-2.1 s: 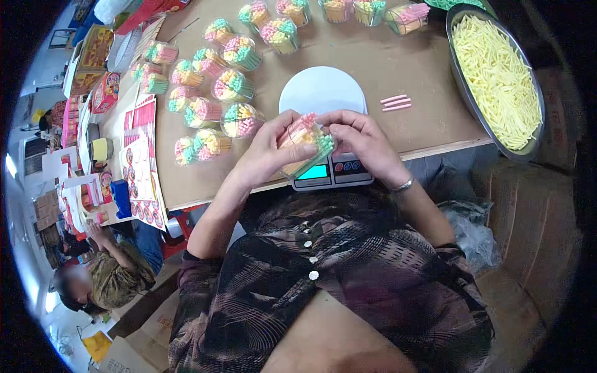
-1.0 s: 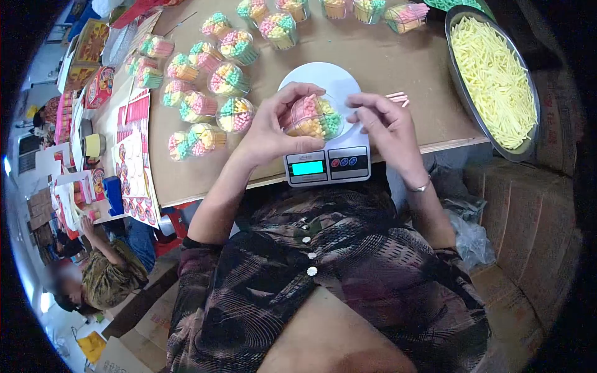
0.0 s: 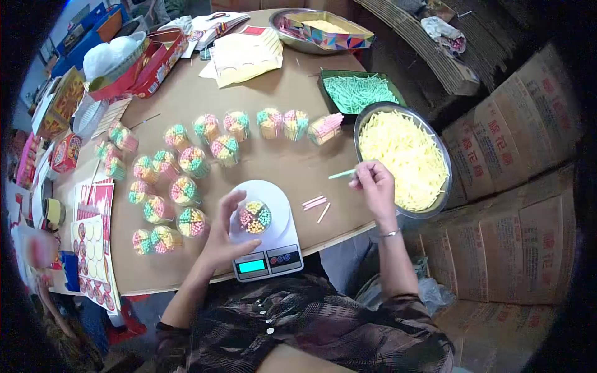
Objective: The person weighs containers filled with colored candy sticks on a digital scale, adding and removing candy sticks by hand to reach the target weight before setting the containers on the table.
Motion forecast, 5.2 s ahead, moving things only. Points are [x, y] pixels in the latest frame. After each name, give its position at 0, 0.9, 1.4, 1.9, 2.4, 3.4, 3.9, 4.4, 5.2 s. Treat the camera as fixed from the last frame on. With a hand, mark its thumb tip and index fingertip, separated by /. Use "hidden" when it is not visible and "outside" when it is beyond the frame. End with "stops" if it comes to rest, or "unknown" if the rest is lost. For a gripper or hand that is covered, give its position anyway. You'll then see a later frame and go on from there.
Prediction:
clear cup of colored candy sticks: [254, 218] [254, 218] [229, 209] [114, 187] stops
clear cup of colored candy sticks: [296, 124] [296, 124] [296, 124] [296, 124] [296, 124] [296, 124] [296, 124] [296, 124] [261, 200]
small bunch of pink candy sticks: [315, 203] [315, 203] [315, 203] [314, 208] [318, 184] [293, 88] hidden hidden hidden
left hand: [257, 239]/[241, 193] [201, 257]/[188, 233] [238, 223]/[217, 187] [125, 188]/[111, 183] [114, 219]/[97, 217] [128, 249]/[112, 247] [133, 245]/[114, 245] stops
right hand: [360, 167]/[357, 169] [337, 208]/[322, 187] [312, 214]/[316, 209] [322, 209]/[323, 203] [319, 190]/[314, 188] [298, 97]/[306, 98] [301, 21]/[306, 16] [297, 106]/[295, 97] [272, 200]/[251, 163]

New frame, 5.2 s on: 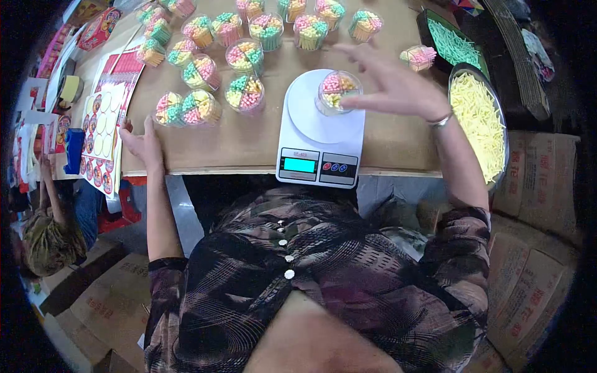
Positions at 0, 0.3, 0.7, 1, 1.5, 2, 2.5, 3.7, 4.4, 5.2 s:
clear cup of colored candy sticks: [338, 92] [338, 94] [338, 94] [338, 94] [338, 94] [325, 104] [322, 106] [316, 102] [318, 102] [312, 109]
clear cup of colored candy sticks: [418, 58] [410, 48] [406, 47] [386, 50] stops
left hand: [148, 116]/[129, 117] [148, 113]/[130, 115] [148, 115]/[129, 117] [150, 114]/[130, 116] [317, 135]/[297, 73] [325, 128]/[325, 84] [318, 130]/[322, 88] [306, 121]/[316, 81] [309, 121]/[315, 81] [303, 127]/[311, 86]
right hand: [351, 97]/[342, 48] [434, 69]/[420, 39] [409, 57]/[406, 32] [404, 58]/[406, 34] [358, 89]/[344, 71] [354, 102]/[344, 85] [386, 81]/[378, 70] [341, 111]/[331, 91] [331, 98]/[322, 87] [330, 100]/[326, 96]

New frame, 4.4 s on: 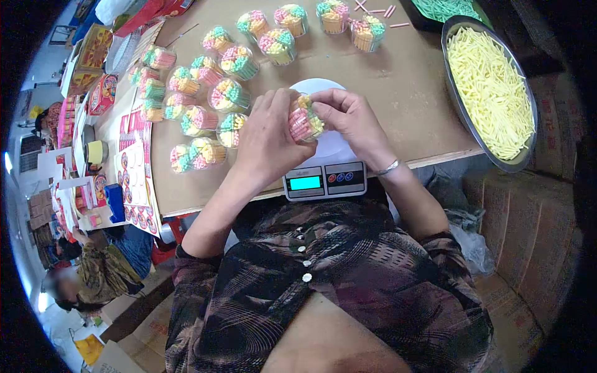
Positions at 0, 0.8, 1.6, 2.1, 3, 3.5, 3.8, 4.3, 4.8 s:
clear cup of colored candy sticks: [304, 119] [299, 128] [291, 130] [267, 140] [261, 151] [265, 148] [263, 134] [275, 142] [285, 115]
orange candy stick: hidden hidden [381, 63] [462, 45] outside hidden hidden hidden hidden
left hand: [303, 139]/[295, 99] [299, 147]/[292, 106] [298, 150]/[287, 111] [283, 161]/[267, 122] [282, 170]/[259, 129] [280, 164]/[259, 126] [285, 150]/[253, 109] [289, 166]/[278, 118] [287, 143]/[269, 96]
right hand: [317, 110]/[307, 101] [316, 113]/[311, 109] [406, 65]/[401, 61] [480, 51]/[476, 50] outside unknown

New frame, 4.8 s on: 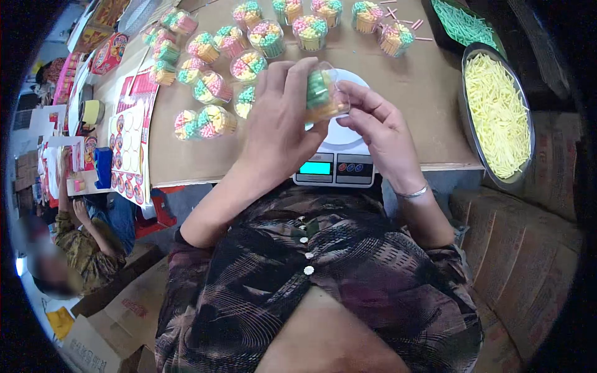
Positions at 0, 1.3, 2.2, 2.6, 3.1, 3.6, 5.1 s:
clear cup of colored candy sticks: [322, 93] [333, 101] [332, 103] [332, 103] [331, 101] [330, 105] [337, 104]
yellow candy stick: hidden [403, 75] [409, 98] [401, 103] hidden hidden hidden
left hand: [315, 121]/[311, 71] [339, 125]/[328, 79] [258, 128]/[257, 106] [296, 136]/[284, 102] [334, 130]/[334, 82] [336, 126]/[336, 79] [342, 126]/[332, 76]
right hand: [346, 114]/[335, 91] [423, 73]/[414, 69] [426, 92]/[417, 87] [415, 92]/[407, 90] [364, 106]/[362, 107] [355, 107]/[357, 103] [482, 43]/[481, 46]

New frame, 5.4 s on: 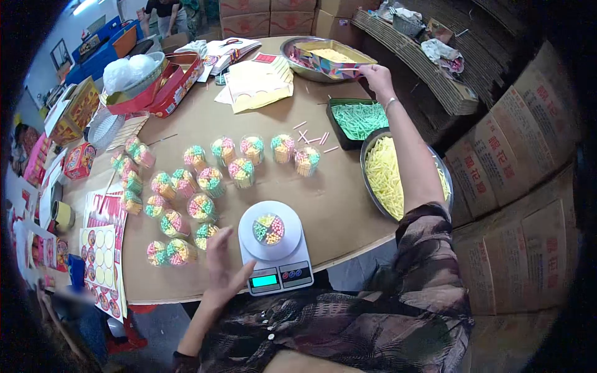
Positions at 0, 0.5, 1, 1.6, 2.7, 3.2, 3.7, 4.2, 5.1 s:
clear cup of colored candy sticks: [269, 229] [269, 229] [269, 229] [269, 229] [155, 220] [126, 232] stops
clear cup of colored candy sticks: [158, 253] [158, 253] [158, 253] [158, 253] [158, 253] [158, 253] [201, 246] [269, 228] [269, 228]
pink candy stick: [348, 69] [311, 56] [306, 71] [391, 137] hidden hidden hidden hidden hidden
left hand: [256, 263]/[235, 229] [222, 277]/[193, 264] [223, 276]/[195, 260] [221, 278]/[197, 260] [172, 224]/[142, 210] [157, 259]/[130, 239] [214, 256]/[189, 223] [223, 277]/[206, 264] [233, 272]/[225, 266]
right hand: [361, 70]/[361, 75] [313, 59]/[317, 65] [305, 53]/[293, 57] [385, 129]/[378, 118] [344, 183]/[337, 179] [336, 193]/[328, 189] [337, 216]/[331, 214] [335, 218]/[330, 216] [335, 214]/[330, 211]

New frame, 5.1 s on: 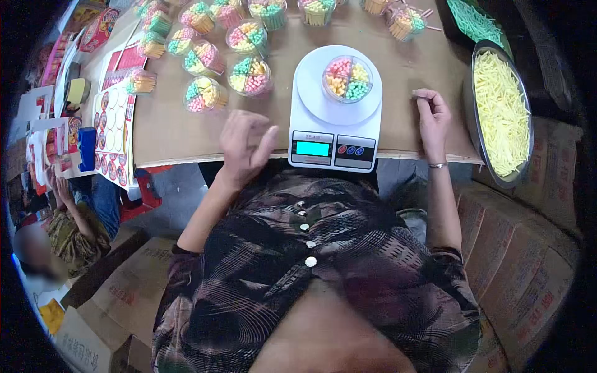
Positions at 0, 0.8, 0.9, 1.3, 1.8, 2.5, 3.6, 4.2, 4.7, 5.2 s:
clear cup of colored candy sticks: [347, 79] [349, 91] [358, 98] [350, 98] [349, 105] [355, 86] [343, 85] [136, 97] [140, 105] [140, 105]
clear cup of colored candy sticks: [205, 95] [205, 95] [205, 95] [205, 95] [205, 95] [205, 95] [205, 95] [205, 95] [196, 102] [348, 81]
left hand: [274, 129]/[264, 120] [349, 103]/[348, 57] [355, 107]/[361, 55] [349, 119]/[351, 75] [347, 126]/[346, 84] [360, 119]/[361, 66] [340, 113]/[325, 51] [150, 96]/[123, 97] [216, 111]/[180, 90] [354, 104]/[347, 53]
right hand: [423, 100]/[418, 94] [377, 101]/[367, 82] [383, 98]/[372, 77] [371, 105]/[359, 86] [371, 98]/[363, 80] [465, 98]/[463, 96] [422, 99]/[422, 93] stops

